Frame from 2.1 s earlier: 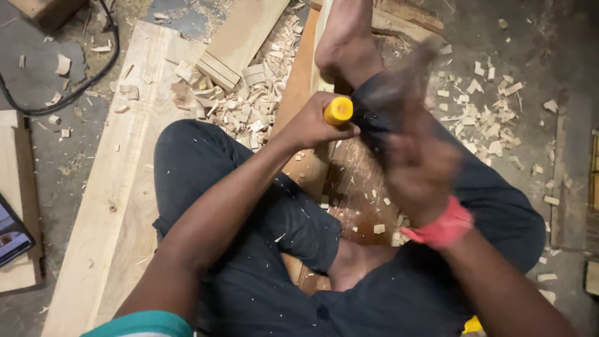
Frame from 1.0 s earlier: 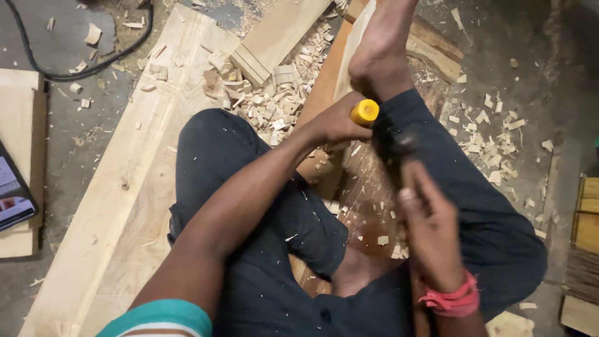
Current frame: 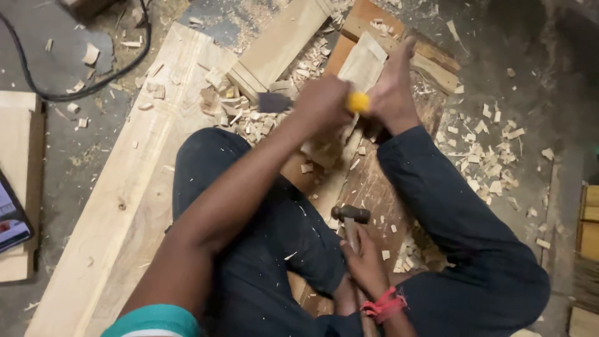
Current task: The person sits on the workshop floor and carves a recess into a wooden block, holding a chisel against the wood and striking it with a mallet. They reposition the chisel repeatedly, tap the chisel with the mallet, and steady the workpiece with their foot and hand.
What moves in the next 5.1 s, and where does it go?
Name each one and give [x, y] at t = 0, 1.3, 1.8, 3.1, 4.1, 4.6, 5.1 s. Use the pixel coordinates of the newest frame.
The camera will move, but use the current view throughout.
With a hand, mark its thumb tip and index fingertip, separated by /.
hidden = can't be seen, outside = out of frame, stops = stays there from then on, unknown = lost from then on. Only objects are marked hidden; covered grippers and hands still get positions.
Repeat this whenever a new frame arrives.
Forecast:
yellow-handled chisel: [354, 102] [345, 118] [350, 112] [380, 128] [390, 144] [372, 138] [353, 144]
wooden-handled hammer: [356, 253] [350, 285] stops
pale notched wooden block: [351, 84] [362, 84] [356, 86] [398, 98] [398, 98] [398, 98] hidden
left hand: [350, 117]/[346, 103] [342, 129]/[342, 95] [349, 125]/[342, 95] [396, 157]/[394, 147] [393, 168]/[412, 152] [380, 163]/[395, 149] [355, 165]/[364, 151]
right hand: [343, 242]/[347, 223] [306, 172]/[329, 148] [322, 196]/[337, 176] [374, 220]/[378, 203] [511, 146]/[518, 113] unknown

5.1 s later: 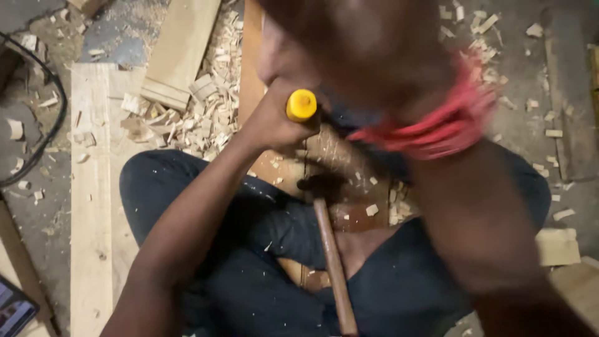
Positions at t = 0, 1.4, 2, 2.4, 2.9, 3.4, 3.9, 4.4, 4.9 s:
yellow-handled chisel: [300, 107] hidden hidden hidden hidden [271, 137] [238, 117] [185, 86] [211, 68]
left hand: [311, 127]/[316, 109] [290, 140]/[291, 123] [291, 137]/[291, 116] [294, 133]/[294, 110] [293, 140]/[296, 113] [298, 147]/[298, 121] [289, 141]/[289, 123] [224, 82]/[216, 83] [225, 72]/[211, 62]
right hand: [265, 90]/outside [193, 133]/[195, 33] [184, 134]/[180, 23] [192, 141]/[195, 48] [202, 131]/[198, 37] unknown

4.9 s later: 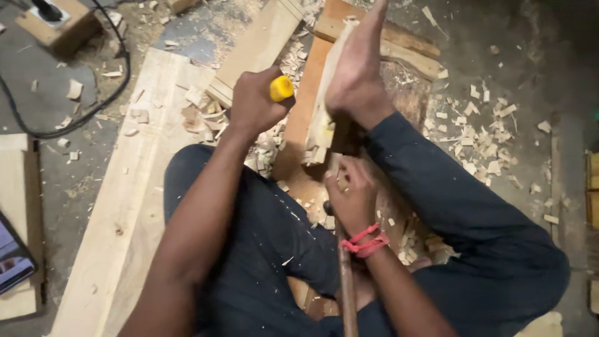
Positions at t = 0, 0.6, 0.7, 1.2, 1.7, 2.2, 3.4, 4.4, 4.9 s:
yellow-handled chisel: [280, 90] [289, 83] [290, 82] [286, 89] [283, 97] [280, 81] [365, 120] [356, 121] [354, 131]
wooden-handled hammer: [345, 270] [345, 270] [345, 270] [345, 270] [345, 270] [345, 270] [366, 291] [459, 233] [417, 168]
pale notched wooden block: [327, 98] [334, 99] [322, 99] [338, 91] [328, 112] [319, 162] [319, 162] [319, 162] hidden
left hand: [292, 96]/[282, 85] [298, 90]/[290, 77] [299, 91]/[290, 77] [297, 97]/[285, 85] [295, 104]/[284, 93] [293, 92]/[286, 74] [377, 143]/[384, 119] [367, 150]/[379, 124] [368, 159]/[379, 116]
right hand: [326, 178]/[335, 161] [319, 162]/[326, 144] [319, 167]/[325, 149] [314, 143]/[323, 142] [309, 146]/[318, 143] [322, 191]/[332, 175] [340, 233]/[346, 225] [427, 217]/[429, 191] [404, 169]/[403, 143]

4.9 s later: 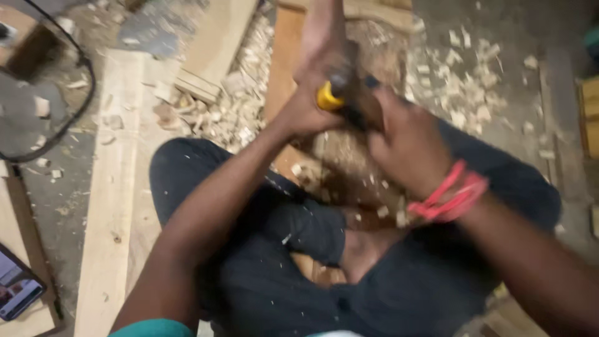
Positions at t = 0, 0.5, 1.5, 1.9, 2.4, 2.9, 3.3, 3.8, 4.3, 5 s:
yellow-handled chisel: [328, 96] [325, 97] [333, 104] [334, 107] [357, 86] [348, 90] [351, 83] [341, 86] [345, 96] [338, 101]
wooden-handled hammer: [374, 112] [369, 117] [435, 133] [537, 107] [467, 155] [451, 169] [444, 167] [442, 150] [492, 121] [359, 119]
left hand: [347, 122]/[350, 76] [345, 118]/[347, 77] [343, 129]/[344, 117] [341, 131]/[338, 118] [363, 112]/[367, 85] [357, 117]/[363, 98] [357, 109]/[362, 87] [350, 112]/[357, 89] [354, 123]/[359, 101] [341, 130]/[347, 113]
right hand: [380, 125]/[374, 97] [364, 131]/[370, 96] [404, 120]/[413, 98] [445, 105]/[456, 92] [427, 154]/[426, 156] [415, 173]/[416, 171] [410, 173]/[409, 172] [407, 152]/[409, 151] [398, 128]/[399, 110] [346, 133]/[344, 112]

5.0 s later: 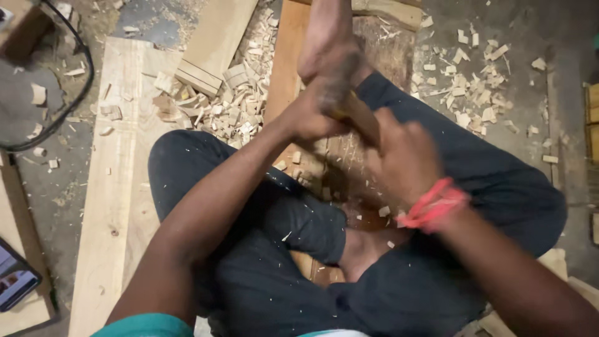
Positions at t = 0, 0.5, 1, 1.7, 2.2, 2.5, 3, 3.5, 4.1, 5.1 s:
yellow-handled chisel: [342, 97] [336, 101] [332, 100] [317, 111] [361, 85] [358, 91] [350, 85] [352, 88] [344, 90] [325, 98]
wooden-handled hammer: [363, 117] [464, 127] [523, 79] [361, 134] [427, 202] [426, 200] [418, 203] [413, 201] [451, 156] [367, 128]
left hand: [343, 127]/[350, 110] [343, 126]/[341, 112] [340, 128]/[339, 115] [329, 131]/[335, 119] [369, 116]/[372, 95] [362, 120]/[364, 110] [356, 115]/[366, 87] [356, 118]/[360, 102] [349, 115]/[355, 93] [344, 126]/[350, 112]
right hand: [350, 130]/[348, 109] [350, 117]/[348, 99] [306, 36]/[306, 23] [362, 148]/[365, 135] [405, 207]/[401, 197] [402, 201]/[397, 193] [395, 205]/[391, 195] [391, 205]/[385, 195] [418, 174]/[415, 159] [367, 156]/[372, 141]

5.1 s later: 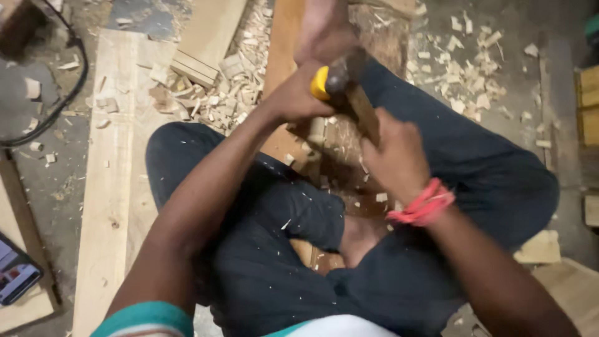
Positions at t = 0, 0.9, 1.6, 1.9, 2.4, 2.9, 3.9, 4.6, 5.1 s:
yellow-handled chisel: [321, 84] [328, 84] [322, 88] [320, 90] [299, 63] [304, 87] [299, 95] [309, 86] [273, 71]
wooden-handled hammer: [363, 112] [514, 128] [352, 113] [484, 93] [407, 157] [422, 176] [411, 176] [453, 105] [429, 120]
left hand: [341, 111]/[346, 97] [336, 112]/[337, 102] [331, 115]/[335, 102] [328, 117]/[331, 101] [325, 88]/[319, 76] [320, 110]/[313, 98] [316, 117]/[307, 103] [316, 111]/[317, 98] [301, 101]/[297, 89]
right hand: [363, 140]/[369, 125] [451, 107]/[454, 82] [370, 134]/[375, 118] [424, 107]/[424, 100] [385, 162]/[385, 156] [396, 191]/[394, 180] [391, 190]/[391, 180] [404, 118]/[406, 103] [410, 137]/[417, 127]

